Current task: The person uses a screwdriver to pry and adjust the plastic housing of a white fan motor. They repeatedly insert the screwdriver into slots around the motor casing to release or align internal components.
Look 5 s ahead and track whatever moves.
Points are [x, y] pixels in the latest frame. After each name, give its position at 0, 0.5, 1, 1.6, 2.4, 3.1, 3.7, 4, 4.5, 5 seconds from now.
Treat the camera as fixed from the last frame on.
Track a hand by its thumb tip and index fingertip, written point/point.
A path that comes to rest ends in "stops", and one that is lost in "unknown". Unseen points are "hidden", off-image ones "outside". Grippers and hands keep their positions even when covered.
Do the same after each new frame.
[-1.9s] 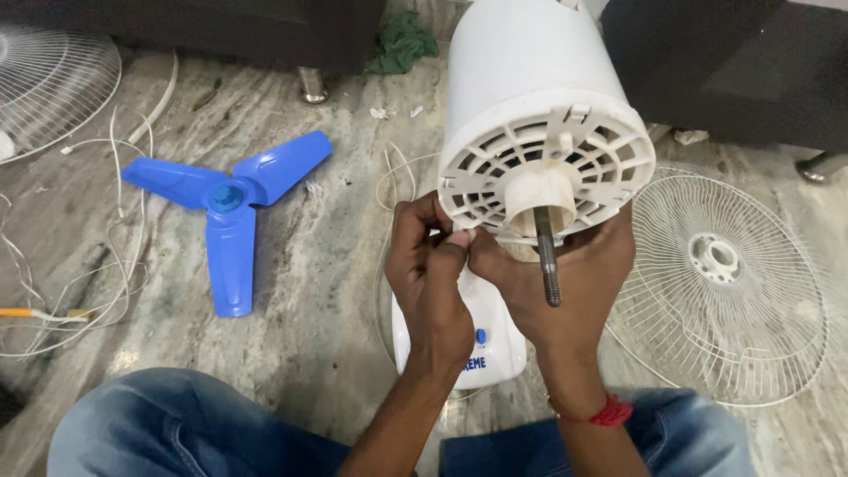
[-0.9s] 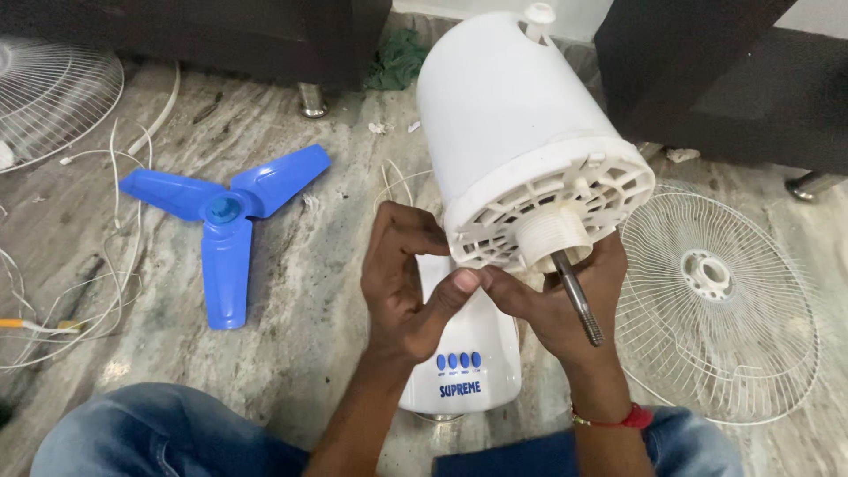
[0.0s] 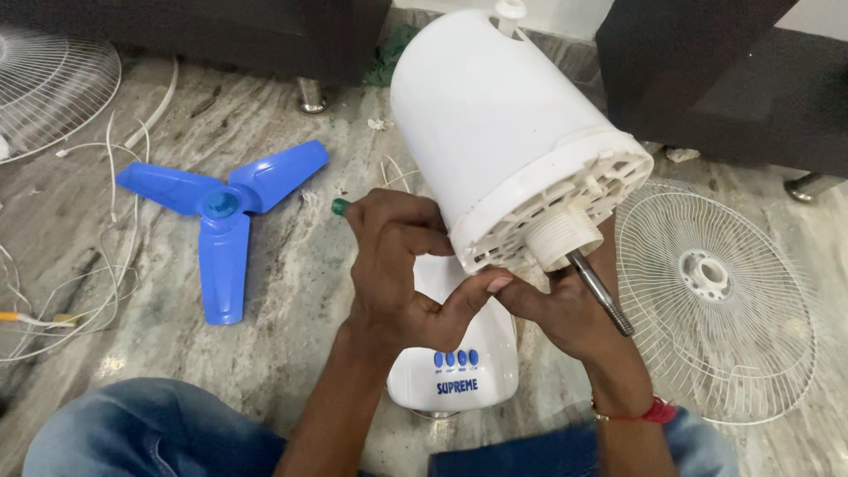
white table fan body with motor housing: [510, 135] [517, 138] [517, 141] [515, 137] [499, 148] [508, 145] [522, 140] [536, 139] [558, 149] [552, 154]
green-handled screwdriver: [378, 219] [401, 244] [389, 235] [403, 221] [418, 242] [439, 253] [434, 243] [429, 250] [433, 255] [423, 249]
left hand: [509, 283]/[449, 247] [427, 254]/[434, 252] [440, 251]/[429, 241] [455, 239]/[449, 226] [476, 294]/[453, 250] [484, 300]/[464, 257] [476, 283]/[453, 246] [472, 279]/[455, 245] [517, 312]/[470, 261] [507, 290]/[470, 225]
right hand: [491, 280]/[550, 183] [496, 277]/[554, 182] [502, 272]/[557, 185] [507, 276]/[556, 185] [498, 286]/[575, 194] [493, 278]/[576, 193] [477, 268]/[581, 185] [471, 257]/[563, 195] [460, 270]/[564, 200] [477, 256]/[557, 200]

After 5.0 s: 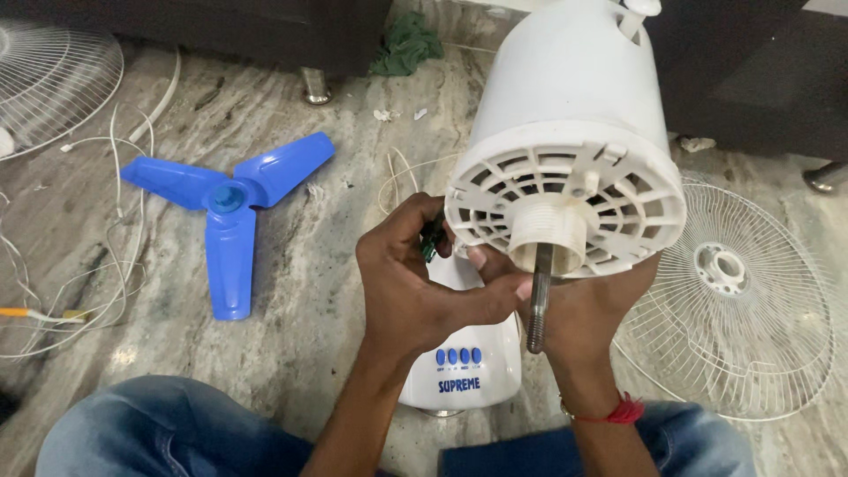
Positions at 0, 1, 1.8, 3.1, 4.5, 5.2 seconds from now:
white table fan body with motor housing: [570, 135] [568, 139] [569, 133] [642, 81] [495, 90] [520, 96]
green-handled screwdriver: [431, 238] [428, 249] [428, 233] [521, 411] [630, 123] [747, 234]
left hand: [519, 280]/[479, 213] [511, 262]/[478, 225] [510, 259]/[458, 194] unknown
right hand: [487, 245]/[571, 185] [485, 252]/[603, 205] [526, 263]/[597, 202] [512, 405]/[508, 330] [560, 143]/[622, 92] [807, 241]/[749, 211]

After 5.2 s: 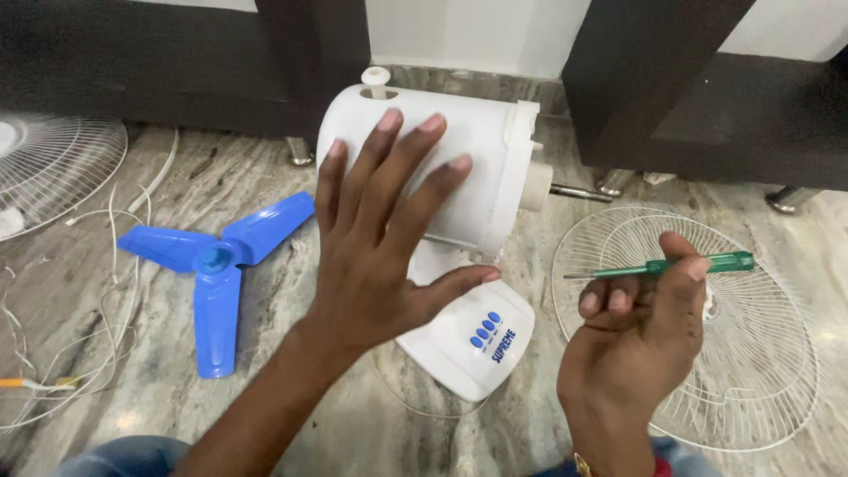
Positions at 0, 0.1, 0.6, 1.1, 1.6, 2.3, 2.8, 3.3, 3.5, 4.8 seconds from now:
white table fan body with motor housing: [435, 172] [435, 173] [433, 168] [430, 167] [444, 159] [448, 155] [446, 153] [465, 145] [472, 156] [463, 152]
green-handled screwdriver: [662, 268] [661, 269] [591, 268] [601, 293] [568, 323] [567, 324] [566, 313] [539, 325] [547, 320] [516, 343]
left hand: [504, 277]/[462, 165] [505, 275]/[460, 201] [496, 276]/[459, 248] [494, 269]/[438, 266] [477, 270]/[420, 299] [477, 271]/[420, 298] [458, 258]/[413, 252] [440, 266]/[443, 94] [438, 271]/[475, 90] [433, 267]/[472, 110]
right hand: [706, 271]/[665, 246] [716, 276]/[666, 252] [607, 271]/[590, 250] [571, 278]/[595, 269] [534, 292]/[572, 303] [536, 291]/[578, 301] [528, 285]/[570, 294] [493, 287]/[539, 299] [498, 280]/[543, 290] [466, 294]/[501, 309]

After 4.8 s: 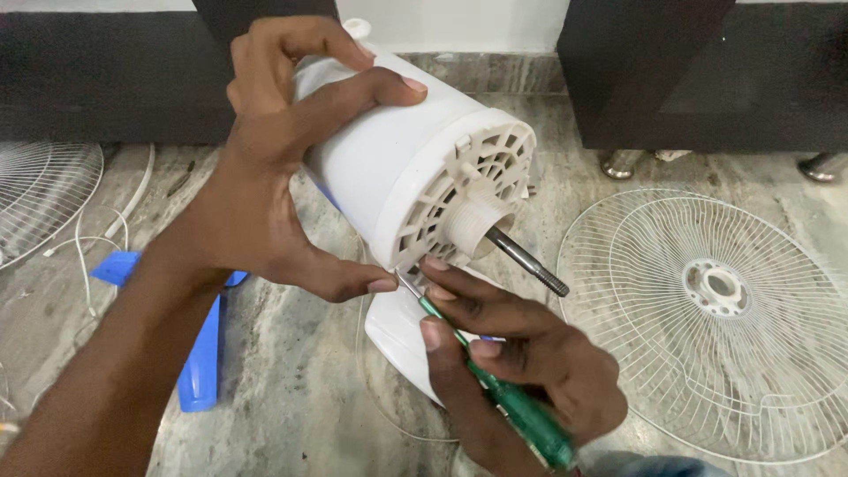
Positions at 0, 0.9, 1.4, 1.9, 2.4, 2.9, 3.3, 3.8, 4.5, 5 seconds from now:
white table fan body with motor housing: [417, 156] [420, 154] [417, 148] [421, 144] [421, 140] [436, 141] [417, 148] [416, 155] [421, 152] [425, 146]
green-handled screwdriver: [488, 374] [448, 381] [462, 372] [417, 369] [450, 365] [497, 333] [491, 358] [452, 367] [484, 334] [558, 284]
left hand: [392, 289]/[415, 108] [356, 270]/[391, 108] [351, 278]/[382, 114] [339, 271]/[386, 105] [374, 256]/[355, 110] [416, 265]/[365, 217] [404, 278]/[367, 236] [393, 288]/[357, 245] [423, 300]/[372, 246] [439, 284]/[387, 249]
right hand: [431, 317]/[468, 336] [415, 322]/[467, 364] [415, 319]/[471, 360] [391, 331]/[404, 353] [408, 321]/[432, 351] [437, 325]/[475, 311] [451, 387]/[502, 358] [445, 407]/[479, 383] [429, 320]/[450, 279] [516, 301]/[574, 292]

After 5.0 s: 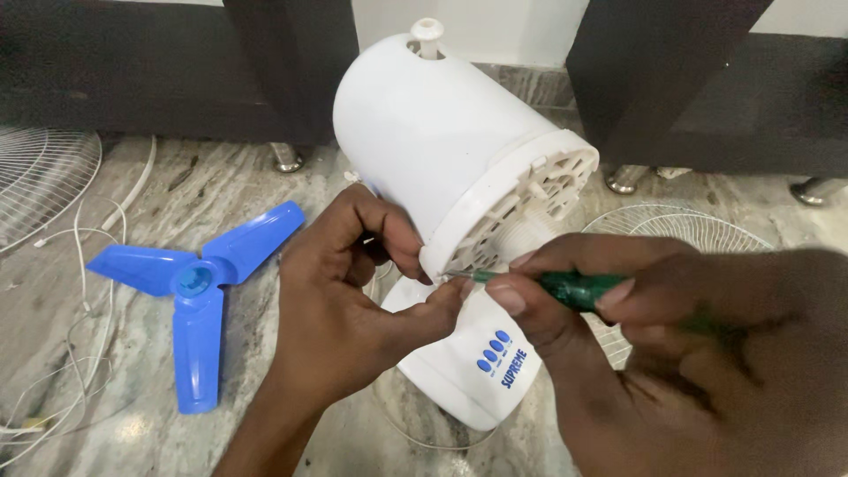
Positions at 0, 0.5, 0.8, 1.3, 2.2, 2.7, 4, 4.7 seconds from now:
green-handled screwdriver: [583, 291] [598, 263] [595, 228] [601, 218] [592, 216] [587, 207] [571, 319] [521, 354]
left hand: [463, 287]/[416, 251] [458, 290]/[415, 251] [441, 287]/[417, 249] [453, 294]/[416, 248] [483, 273]/[416, 258] [481, 272]/[420, 248] [475, 289]/[426, 262] [452, 295]/[430, 266]
right hand: [540, 306]/[599, 299] [526, 248]/[634, 217] [524, 225]/[633, 164] [520, 210]/[658, 126] [512, 220]/[624, 149] [514, 214]/[624, 153] [566, 308]/[619, 313] [499, 335]/[534, 342]

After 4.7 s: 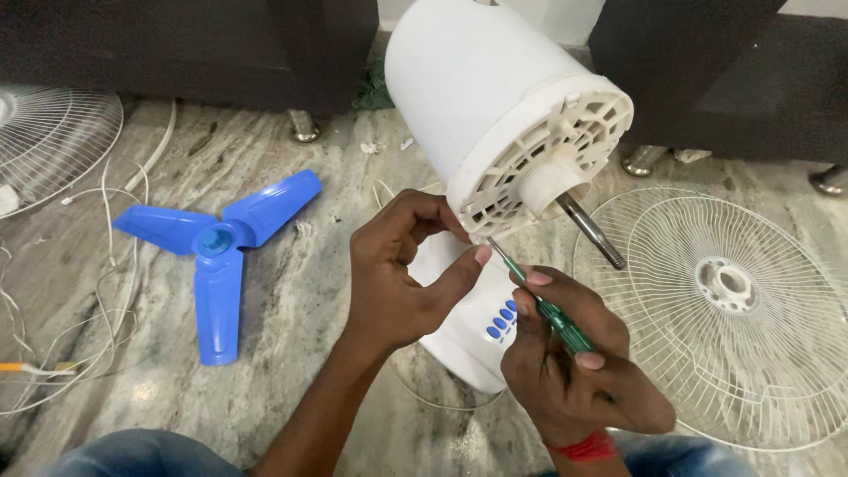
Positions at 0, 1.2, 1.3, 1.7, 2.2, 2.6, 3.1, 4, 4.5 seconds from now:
green-handled screwdriver: [547, 309] [556, 313] [553, 312] [558, 309] [519, 291] [516, 290] [515, 276] [520, 285] [524, 288]
left hand: [483, 251]/[462, 221] [478, 249]/[463, 226] [477, 252]/[461, 227] [473, 252]/[460, 227] [478, 255]/[458, 229] [537, 273]/[463, 230] [538, 245]/[467, 205] [515, 222]/[460, 224] [517, 217]/[462, 218]
right hand: [525, 291]/[561, 297] [545, 306]/[579, 335] [543, 304]/[576, 333] [540, 290]/[574, 291] [513, 288]/[500, 283] [516, 278]/[498, 272] [529, 283]/[521, 245] [517, 285]/[504, 268] [525, 302]/[519, 270]

